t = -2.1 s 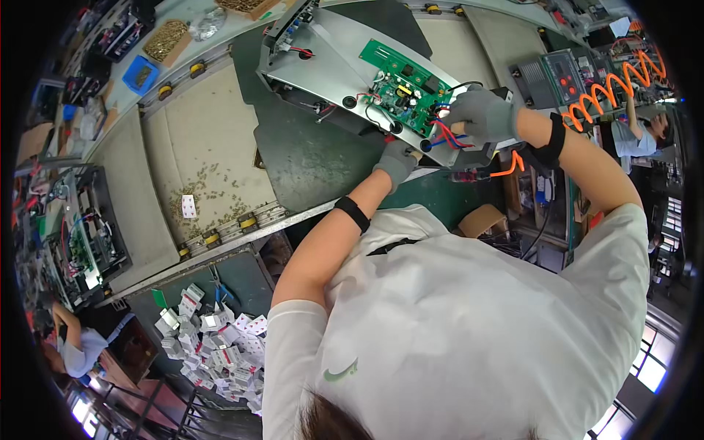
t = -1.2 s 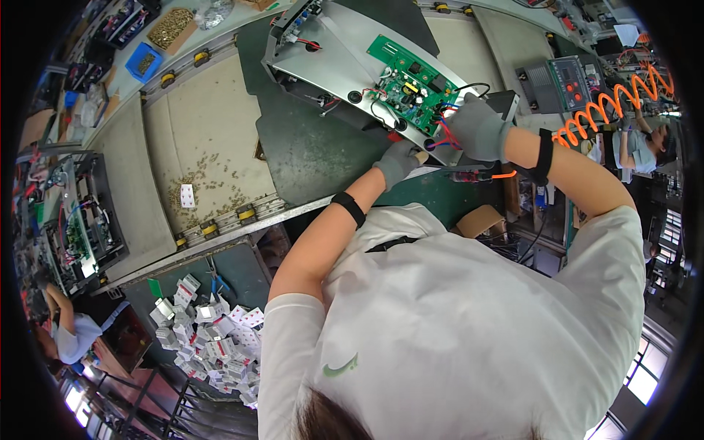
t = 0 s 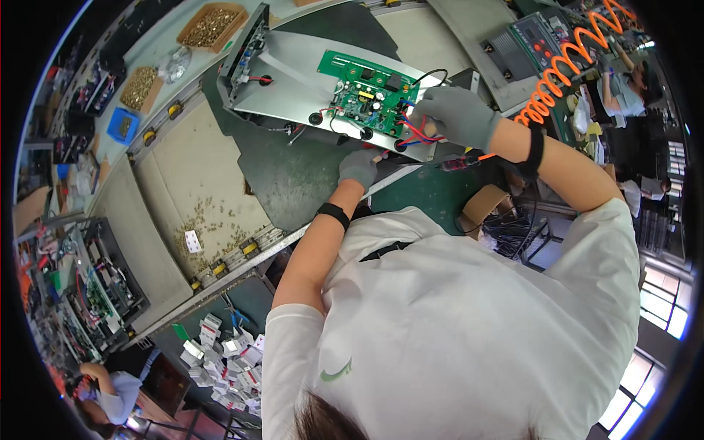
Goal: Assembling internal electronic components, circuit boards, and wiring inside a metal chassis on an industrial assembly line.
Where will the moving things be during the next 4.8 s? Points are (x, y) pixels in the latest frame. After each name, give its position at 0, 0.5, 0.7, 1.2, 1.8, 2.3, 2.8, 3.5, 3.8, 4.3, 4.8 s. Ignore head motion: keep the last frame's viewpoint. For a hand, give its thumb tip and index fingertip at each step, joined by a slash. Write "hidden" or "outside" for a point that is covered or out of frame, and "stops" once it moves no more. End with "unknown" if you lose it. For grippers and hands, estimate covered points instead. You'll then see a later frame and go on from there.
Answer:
metal chassis with circuit boards: (347, 97) (344, 93) (344, 93) (342, 93) (345, 84) (336, 78) (334, 71) (343, 70) (360, 71) (362, 71) (342, 78)
shallow cardboard tray of brass screws: (246, 187) (246, 187) (246, 187) (246, 187) (246, 187) (246, 187) (246, 187) (246, 187) (241, 190) (233, 195) (228, 202)
red and blue wire bundle: (417, 129) (410, 127) (390, 16) stops
left hand: (377, 158)/(379, 156) (364, 164)/(357, 157) (319, 158)/(308, 157) (282, 129)/(282, 125) (285, 95)/(294, 88) (278, 34)/(289, 39) (275, 95)/(270, 88) (350, 122)/(344, 106) (245, 176)/(230, 174) (224, 219)/(213, 212) (251, 213)/(247, 207)
right hand: (436, 130)/(424, 122) (437, 120)/(431, 106) (477, 143)/(482, 136) (409, 163)/(427, 140) (452, 101)/(452, 99) (417, 36)/(422, 38) (419, 43)/(424, 39) (455, 69)/(457, 57) (464, 71)/(466, 60) (466, 69)/(471, 63) (450, 75)/(456, 73)

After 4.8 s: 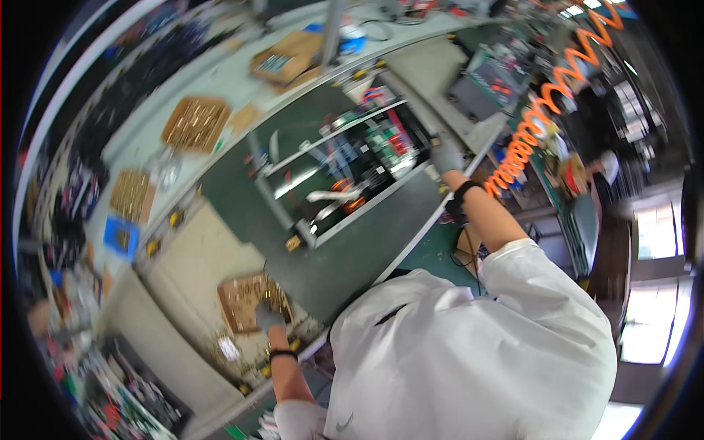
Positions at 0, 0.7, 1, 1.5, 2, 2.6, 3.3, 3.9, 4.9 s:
red pneumatic screwdriver: (457, 215) (457, 215) (457, 215) (453, 219) (510, 170) (516, 137) (501, 149) (485, 134) (486, 108)
left hand: (274, 306)/(268, 300) (239, 293)/(245, 292) (231, 291)/(229, 287) (255, 301)/(255, 291) (378, 241)/(365, 224) (407, 203)/(411, 204) (405, 196)/(411, 200) (401, 184)/(410, 185) (357, 170)/(357, 156)
right hand: (435, 141)/(438, 136) (451, 241)/(449, 241) (447, 232)/(457, 226) (437, 227)/(443, 218) (509, 170)/(497, 159) (505, 121)/(498, 121) (492, 129)/(486, 124) (481, 113)/(473, 107) (474, 107)/(467, 106)

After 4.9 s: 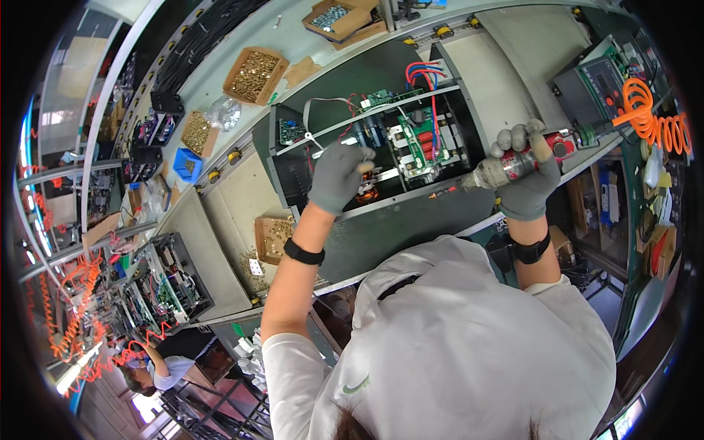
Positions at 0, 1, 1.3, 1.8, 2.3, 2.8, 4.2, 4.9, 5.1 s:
red pneumatic screwdriver: (526, 161) (462, 144) (463, 144) (461, 145) (460, 147) (461, 147) (434, 137) (420, 140) (430, 138)
thin gray wire with ring terminal: (359, 143) (388, 205) hidden hidden hidden hidden hidden hidden hidden
left hand: (369, 168)/(369, 153) (367, 208)/(370, 203) (371, 189)/(369, 186) (378, 186)/(375, 177) (375, 188)/(377, 176) (378, 181)/(377, 170) (390, 179)/(386, 167) (391, 170)/(390, 167) (391, 168)/(393, 164)
right hand: (536, 135)/(528, 127) (452, 137)/(440, 132) (454, 138)/(441, 133) (452, 139)/(440, 133) (453, 139)/(441, 133) (453, 138)/(440, 131) (396, 159)/(397, 142) (389, 156)/(384, 146) (394, 156)/(391, 144)

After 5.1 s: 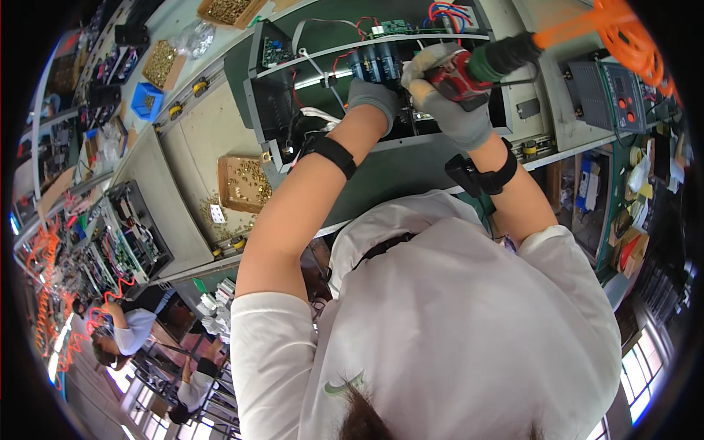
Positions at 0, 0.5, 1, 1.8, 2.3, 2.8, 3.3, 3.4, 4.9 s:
red pneumatic screwdriver: (462, 77) (468, 96) (475, 91) (571, 150) (573, 148) (563, 144) (555, 135) (556, 135) (555, 128)
thin gray wire with ring terminal: (324, 76) (324, 76) (324, 76) (324, 76) (324, 76) (324, 76) (320, 76) (322, 75) (369, 108)
left hand: (386, 106)/(387, 103) (390, 114)/(394, 106) (397, 111)/(395, 98) (391, 151)/(403, 137) (407, 139)/(417, 138) (409, 136)/(422, 144) (331, 80)/(310, 72) (332, 79)/(313, 70) (378, 100)/(362, 97)
right hand: (417, 88)/(417, 73) (414, 96)/(421, 88) (427, 96)/(433, 77) (550, 137)/(557, 112) (561, 137)/(568, 110) (549, 138)/(554, 110) (553, 127)/(554, 100) (551, 127)/(552, 100) (544, 116)/(545, 96)

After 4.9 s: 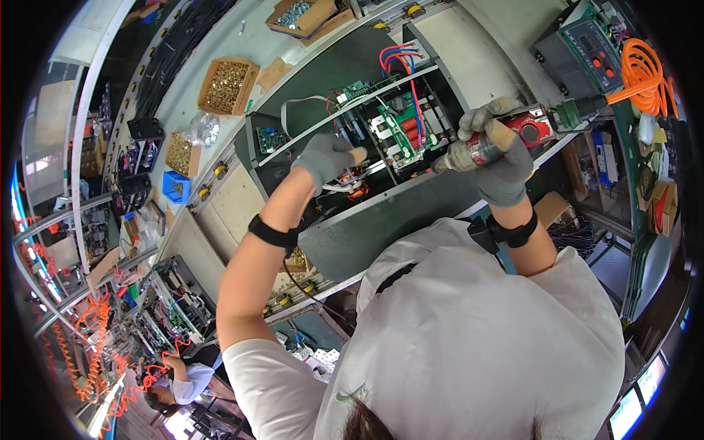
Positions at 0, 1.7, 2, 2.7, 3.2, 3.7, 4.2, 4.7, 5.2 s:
red pneumatic screwdriver: (508, 136) (459, 176) (435, 180) (435, 180) (435, 180) (435, 180) (435, 180) (458, 171) (454, 172)
thin gray wire with ring terminal: (354, 170) (348, 169) (349, 176) (345, 169) (338, 172) (340, 162) (353, 167) (342, 169) (329, 172)
left hand: (363, 159)/(351, 159) (338, 180)/(344, 170) (347, 188)/(350, 175) (345, 180)/(346, 166) (341, 170)/(340, 154) (336, 159)/(336, 153) (349, 152)/(346, 147) (366, 183)/(355, 174) (393, 194)/(392, 183)
right hand: (494, 129)/(490, 107) (463, 171)/(457, 180) (362, 177)/(379, 205) (358, 161)/(377, 171) (365, 172)/(375, 174) (362, 163)/(371, 144) (373, 132)/(368, 117) (451, 187)/(459, 184) (440, 169)/(465, 168)

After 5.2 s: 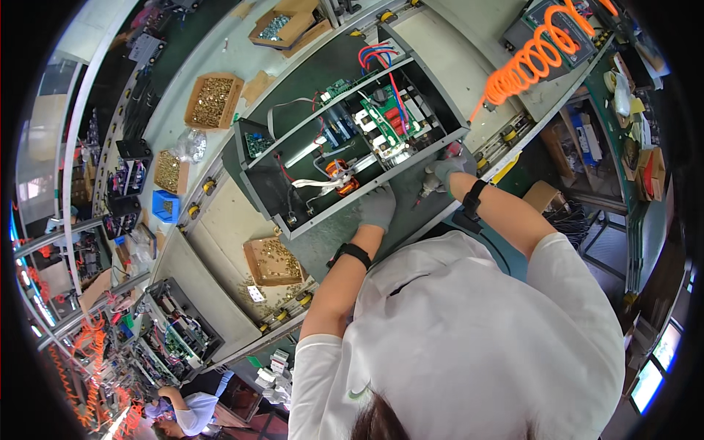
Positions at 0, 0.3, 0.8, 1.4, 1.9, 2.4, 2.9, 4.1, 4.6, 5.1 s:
red pneumatic screwdriver: (442, 167) (444, 167) (459, 153) (538, 149) (512, 142) (450, 163) (476, 124) (452, 71) stops
thin gray wire with ring terminal: (321, 166) (321, 166) (321, 166) (321, 166) (321, 166) (321, 166) (355, 156) (365, 148) (364, 145) (371, 144)
left hand: (384, 194)/(382, 183) (377, 191)/(373, 184) (377, 226)/(377, 223) (405, 188)/(416, 180) (388, 186)/(410, 189) (353, 199)/(379, 200) (353, 147)/(351, 139) (361, 133)/(355, 125) (356, 141)/(352, 129) (367, 134)/(362, 132)
right hand: (429, 164)/(453, 162) (425, 169)/(443, 162) (451, 168)/(453, 157) (548, 131)/(520, 102) (526, 131)/(499, 101) (475, 141)/(445, 114) (510, 102)/(488, 82) (465, 55)/(451, 50) (474, 54)/(458, 50) (473, 55)/(456, 50)

